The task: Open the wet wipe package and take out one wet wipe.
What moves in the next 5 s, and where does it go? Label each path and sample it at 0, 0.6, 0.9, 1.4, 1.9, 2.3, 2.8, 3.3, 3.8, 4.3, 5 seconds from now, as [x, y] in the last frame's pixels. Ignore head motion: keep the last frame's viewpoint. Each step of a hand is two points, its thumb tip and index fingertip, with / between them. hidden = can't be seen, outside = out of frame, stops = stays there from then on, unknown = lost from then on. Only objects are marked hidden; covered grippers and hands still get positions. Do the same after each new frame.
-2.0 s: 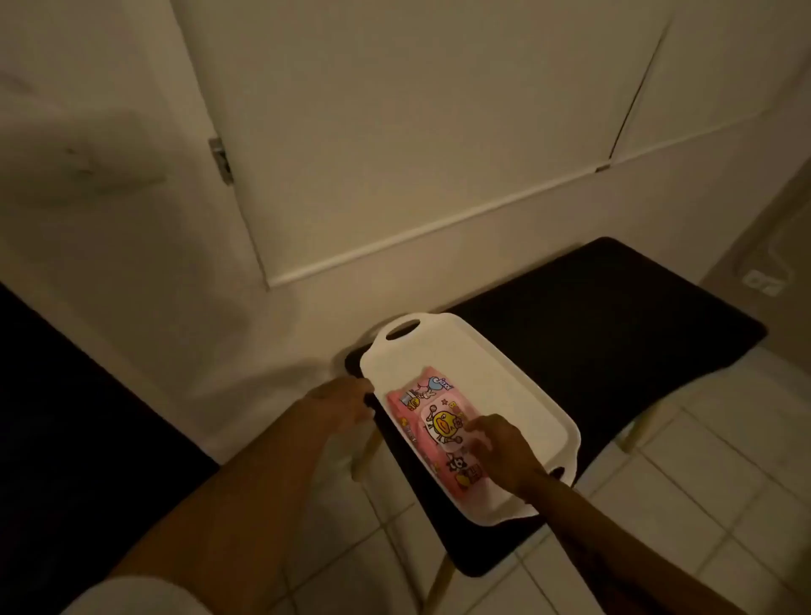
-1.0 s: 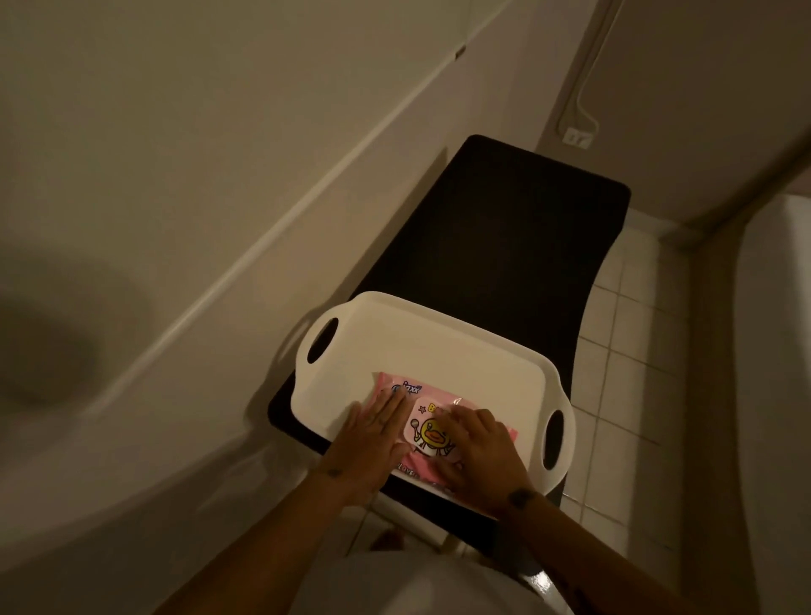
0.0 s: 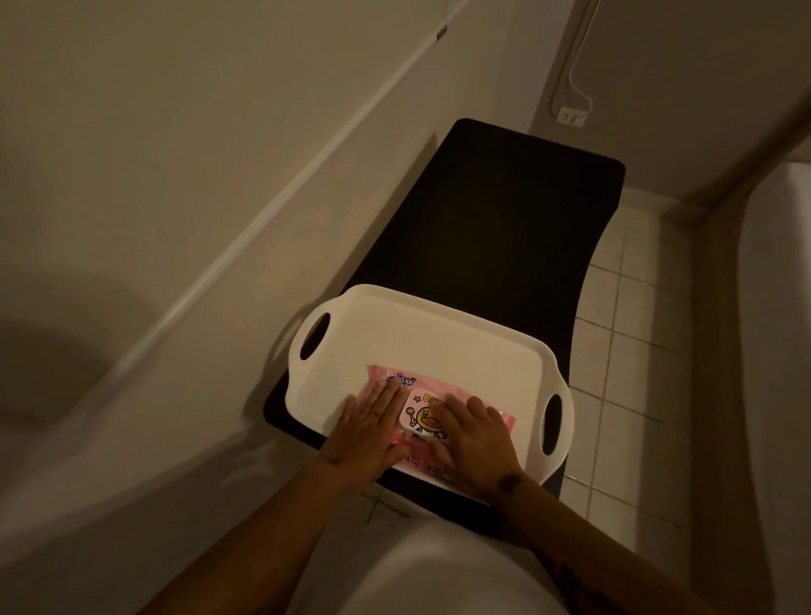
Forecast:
white wet wipe: hidden hidden hidden hidden hidden hidden [433, 426] [433, 422] [463, 419] [457, 407] [393, 417]
left hand: [410, 419]/[389, 400] [412, 444]/[395, 381] [407, 443]/[390, 378] [414, 449]/[402, 378] [439, 432]/[450, 395] [436, 438]/[444, 411] [427, 442]/[421, 381] [425, 440]/[417, 379] [421, 436]/[433, 388] [445, 428]/[439, 372] [383, 408]/[384, 404]
right hand: [428, 436]/[436, 412] [456, 400]/[460, 395] [475, 423]/[468, 375] [456, 472]/[460, 423] [472, 450]/[469, 425] [470, 450]/[466, 425] [451, 430]/[450, 415] [453, 428]/[449, 425] [495, 416]/[485, 417] [486, 402]/[481, 406] [445, 390]/[453, 349]

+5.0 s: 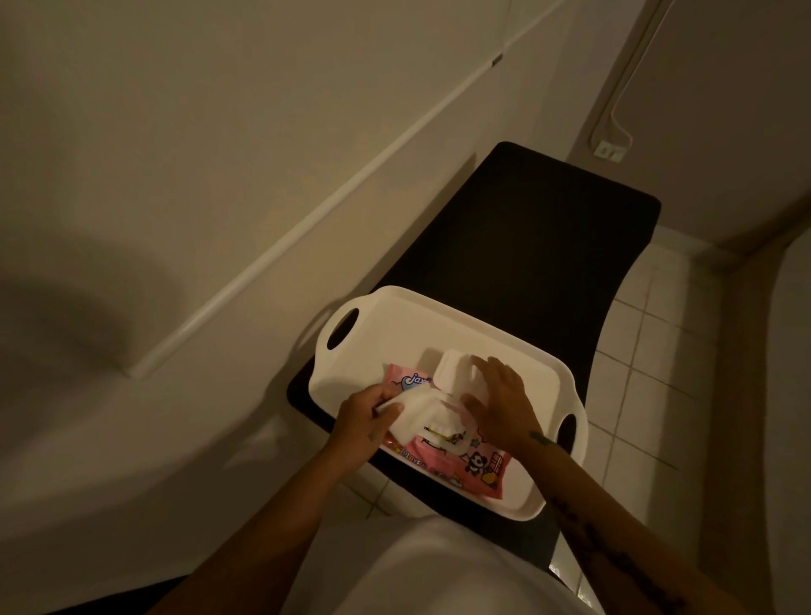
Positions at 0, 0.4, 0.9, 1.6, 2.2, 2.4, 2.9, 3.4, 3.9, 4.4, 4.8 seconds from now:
white wet wipe: [411, 412] [400, 402] [390, 396] [397, 401] [428, 410] [435, 405] [441, 397] [452, 389] [437, 411] [428, 408] [408, 537]
left hand: [402, 402]/[404, 399] [390, 405]/[388, 386] [380, 398]/[379, 383] [380, 392]/[388, 388] [416, 382]/[426, 376] [424, 381]/[428, 368] [438, 394]/[429, 348] [411, 383]/[430, 362] [437, 375]/[447, 362] [411, 412]/[406, 396] [327, 541]/[342, 574]
right hand: [463, 394]/[475, 356] [460, 401]/[470, 363] [434, 463]/[436, 434] [435, 476]/[439, 442] [443, 434]/[438, 413] [452, 415]/[454, 412] [466, 383]/[458, 394] [503, 376]/[495, 384] [437, 405]/[443, 397] [443, 366]/[434, 378] [413, 443]/[416, 452]

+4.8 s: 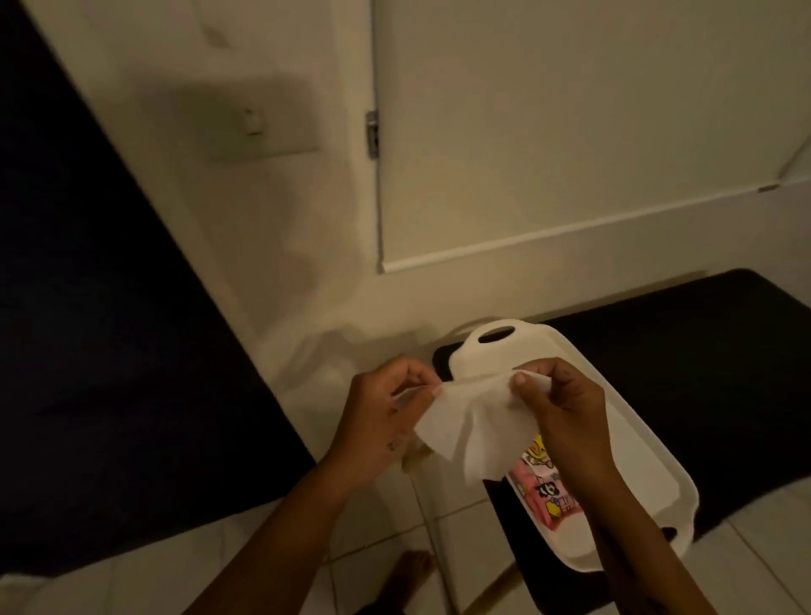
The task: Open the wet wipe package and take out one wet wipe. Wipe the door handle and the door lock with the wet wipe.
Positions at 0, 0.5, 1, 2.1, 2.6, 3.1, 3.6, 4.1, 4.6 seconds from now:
white wet wipe: [480, 420] [220, 455] outside outside outside outside outside outside outside
left hand: [436, 387]/[441, 392] [72, 398]/[64, 397] unknown
right hand: [514, 376]/[512, 382] [289, 339]/[283, 354] unknown

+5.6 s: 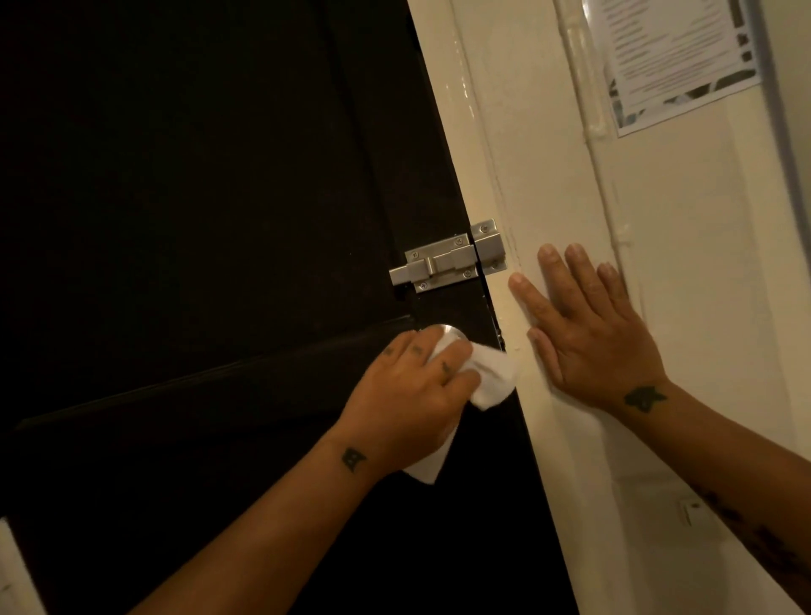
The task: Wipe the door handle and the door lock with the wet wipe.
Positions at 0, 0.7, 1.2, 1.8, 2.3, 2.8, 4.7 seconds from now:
white wet wipe: [463, 392] [451, 410] [454, 410] [445, 416] [439, 424] [346, 418] [412, 380]
left hand: [458, 419]/[462, 384] [460, 409]/[467, 374] [461, 352]/[441, 315] [460, 377]/[443, 315] [463, 391]/[474, 337] [327, 360]/[339, 331] [435, 422]/[419, 370]

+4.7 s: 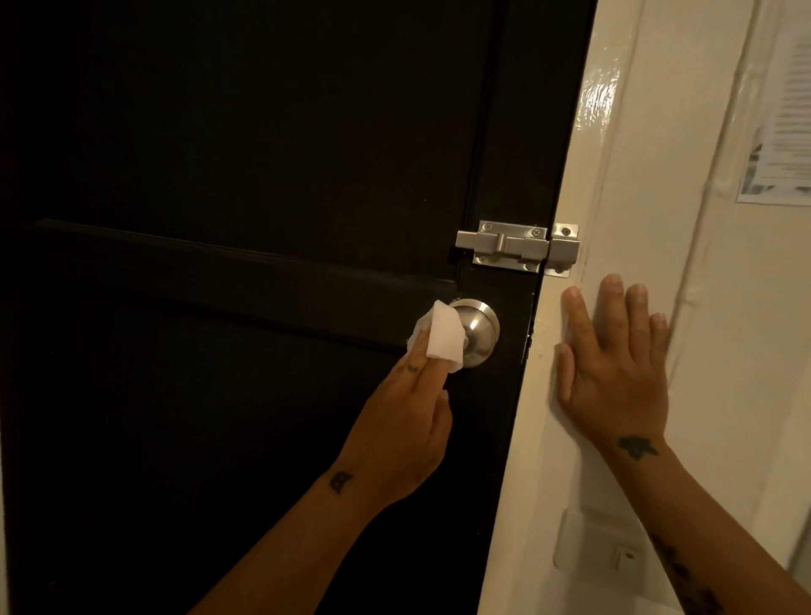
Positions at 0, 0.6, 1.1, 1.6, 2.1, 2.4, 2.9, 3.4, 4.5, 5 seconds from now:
white wet wipe: [440, 337] [437, 327] [461, 336] [439, 311] [450, 316] [492, 356] [479, 359] [437, 362] [454, 354] [448, 379]
left hand: [445, 383]/[450, 331] [498, 346]/[482, 347] [468, 361]/[478, 318] [452, 406]/[489, 369] [500, 371]/[505, 349] [521, 331]/[500, 322] [502, 339]/[514, 316] [452, 311]/[477, 292] [456, 375]/[473, 302] [440, 353]/[444, 299]

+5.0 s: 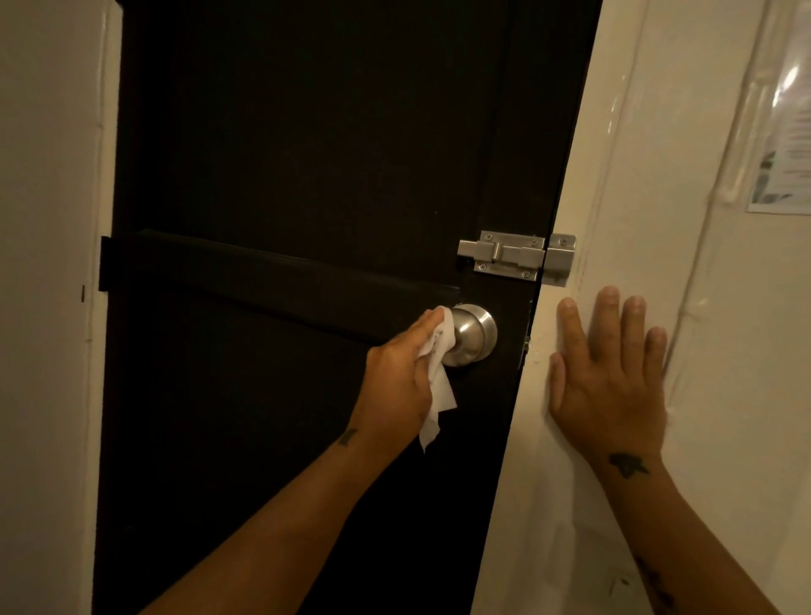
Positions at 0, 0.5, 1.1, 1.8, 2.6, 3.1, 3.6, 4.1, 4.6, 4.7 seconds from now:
white wet wipe: [437, 374] [440, 408] [449, 378] [419, 393] [480, 376] [489, 343] [467, 328] [413, 357] [395, 469] [405, 488]
left hand: [431, 349]/[439, 299] [463, 416]/[461, 374] [407, 382]/[444, 374] [423, 361]/[449, 361] [479, 368]/[470, 367] [472, 321]/[486, 288] [439, 312]/[463, 288] [398, 362]/[395, 374] [398, 425]/[401, 405] [412, 445]/[413, 436]
right hand: [561, 349]/[582, 294] [559, 349]/[581, 294] [558, 349]/[581, 294] [559, 348]/[581, 294] [558, 349]/[579, 296] [559, 349]/[580, 295] [558, 347]/[580, 295] [557, 349]/[580, 299] [488, 480]/[470, 471] [472, 501]/[457, 486]

